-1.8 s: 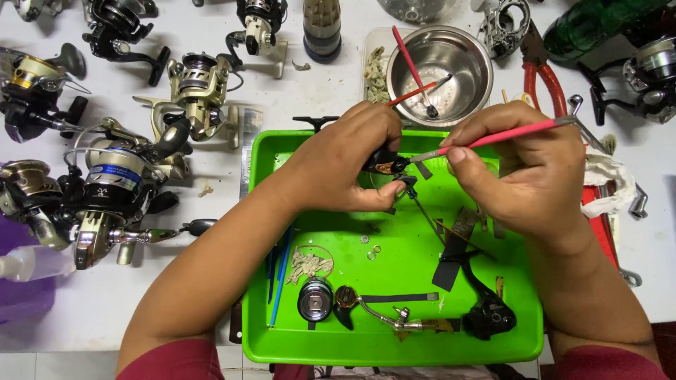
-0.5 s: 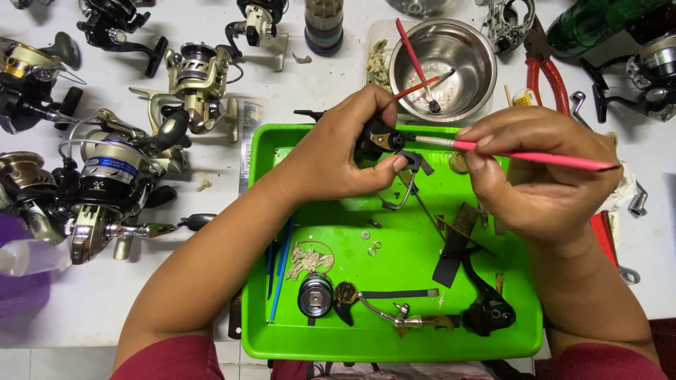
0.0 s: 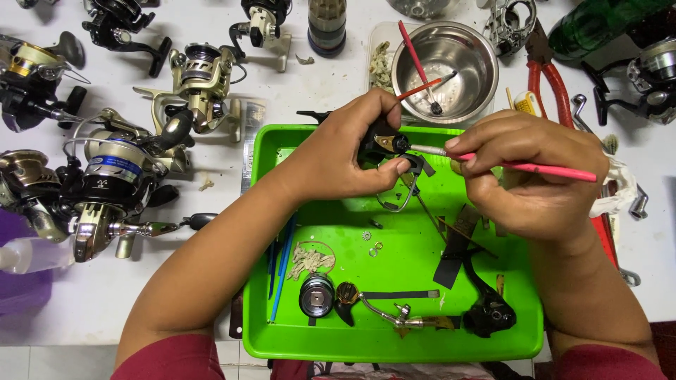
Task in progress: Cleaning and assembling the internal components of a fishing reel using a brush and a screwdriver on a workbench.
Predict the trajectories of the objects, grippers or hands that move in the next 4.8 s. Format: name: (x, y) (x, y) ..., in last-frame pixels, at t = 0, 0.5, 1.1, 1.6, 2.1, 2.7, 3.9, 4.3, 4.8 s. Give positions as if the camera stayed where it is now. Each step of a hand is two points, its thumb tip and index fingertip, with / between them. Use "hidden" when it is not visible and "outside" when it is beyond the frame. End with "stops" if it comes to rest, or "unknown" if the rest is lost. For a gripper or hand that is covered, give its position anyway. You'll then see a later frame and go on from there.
pink-handled brush with silver ferrule: (501, 163) (493, 169) (514, 141) (504, 142) (497, 150) (506, 138) (485, 116) (516, 122) (502, 145)
right hand: (463, 158)/(470, 165) (455, 160)/(461, 173) (470, 137)/(490, 133) (462, 149)/(481, 143) (453, 155)/(471, 153) (465, 141)/(491, 135) (467, 129)/(486, 111) (481, 124)/(515, 116) (462, 143)/(492, 136)

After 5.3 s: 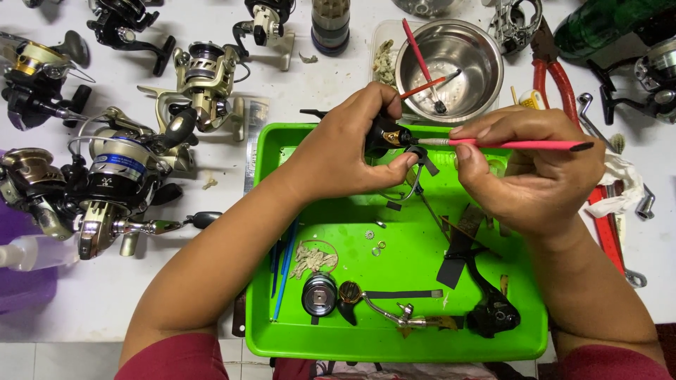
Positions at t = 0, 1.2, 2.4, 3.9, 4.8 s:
pink-handled brush with silver ferrule: (499, 145) (503, 151) (567, 118) (544, 121) (519, 140)
right hand: (461, 142)/(488, 139) (460, 140)/(494, 140) (540, 115)/(571, 106) (515, 115)/(536, 107) (484, 143)/(507, 125)

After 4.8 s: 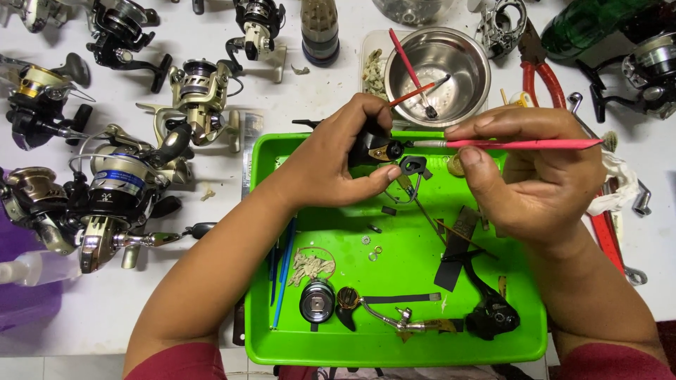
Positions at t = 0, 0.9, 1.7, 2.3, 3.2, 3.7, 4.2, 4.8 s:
pink-handled brush with silver ferrule: (502, 144) (495, 121) (504, 136) (498, 131) (492, 159) (481, 163) (488, 161) (482, 162)
left hand: (396, 168)/(389, 127) (400, 178)/(388, 130) (402, 181)/(390, 130) (401, 182)/(389, 130) (401, 178)/(386, 126) (402, 179)/(388, 128) stops
right hand: (468, 147)/(488, 129) (472, 132)/(488, 119) (465, 144)/(490, 132) (462, 135)/(486, 126) (451, 158)/(476, 153) (441, 163)/(463, 156) (450, 167)/(471, 153) (445, 160)/(464, 157)

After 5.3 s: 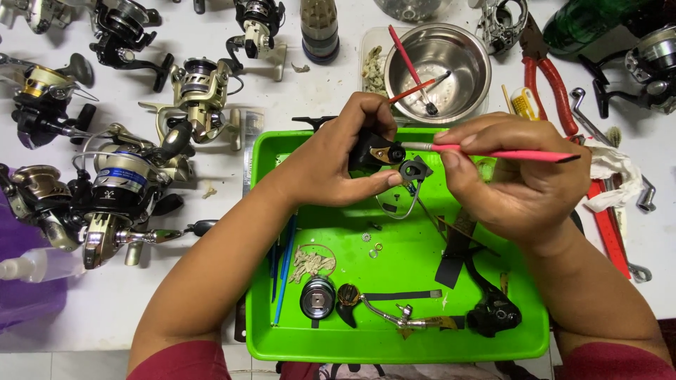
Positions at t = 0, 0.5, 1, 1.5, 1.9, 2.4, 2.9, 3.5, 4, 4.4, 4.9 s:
pink-handled brush with silver ferrule: (486, 152) (498, 142) (499, 140) (494, 146) (541, 129) (667, 106) (494, 214) (490, 215) (485, 244) stops
black and gold reel body with wire bail: (373, 152) (374, 151) (375, 151) (373, 146) (373, 146) (365, 144) (365, 138) (367, 136) (366, 141) (373, 147) (376, 158)
left hand: (400, 176)/(390, 124) (399, 176)/(388, 122) (401, 177)/(387, 122) (400, 171)/(384, 117) (398, 170)/(385, 118) (389, 165)/(374, 113) (386, 159)/(365, 107) (389, 157)/(369, 108) (391, 161)/(377, 120) (398, 170)/(387, 130) (403, 188)/(392, 141)
right hand: (447, 149)/(473, 145) (459, 143)/(485, 137) (461, 143)/(486, 134) (455, 148)/(480, 138) (500, 128)/(534, 124) (590, 113)/(618, 100) (491, 213)/(471, 208) (494, 213)/(478, 198) (409, 172)/(412, 137) (406, 167)/(410, 148) (404, 167)/(415, 150)

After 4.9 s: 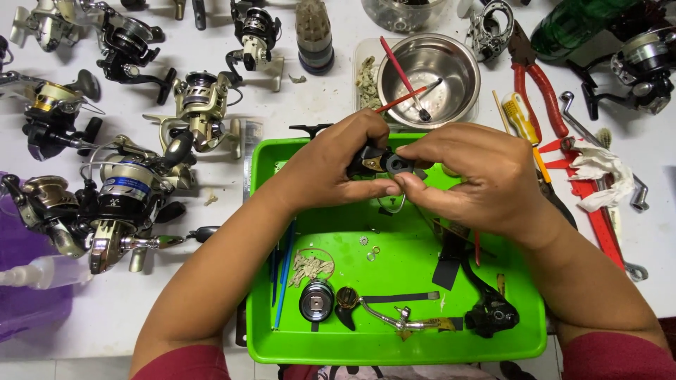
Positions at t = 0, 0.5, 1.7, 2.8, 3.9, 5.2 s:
black and gold reel body with wire bail: (369, 161) (368, 163) (366, 164) (337, 162) (348, 176) (352, 179)
left hand: (396, 190)/(384, 146) (398, 192)/(382, 148) (381, 170)/(372, 153) (347, 161)/(342, 155) (362, 181)/(354, 169) (370, 186)/(361, 174)
right hand: (395, 169)/(405, 153) (393, 168)/(400, 153) (395, 174)/(398, 141) (402, 204)/(399, 199) (385, 182)/(385, 170) (381, 186)/(375, 181)

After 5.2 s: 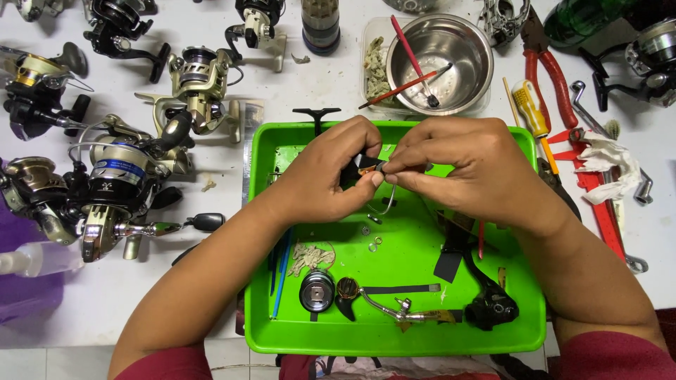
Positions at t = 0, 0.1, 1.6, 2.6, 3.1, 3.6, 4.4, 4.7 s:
black and gold reel body with wire bail: (360, 167) (359, 167) (357, 162) (348, 156) (349, 152) stops
yellow and white screwdriver with orange shaft: (537, 121) (537, 121) (534, 116) (644, 76) (528, 126) (522, 137) (511, 175) (515, 145)
left hand: (380, 174)/(370, 161) (379, 173)/(369, 161) (373, 161)/(366, 157) (364, 153)/(359, 152) stops
right hand: (392, 174)/(386, 169) (392, 176)/(383, 169) (539, 138)/(541, 113) (625, 102)/(638, 51) (462, 143)/(487, 111) (454, 152)/(480, 121) (447, 173)/(470, 150) (457, 159)/(483, 126)

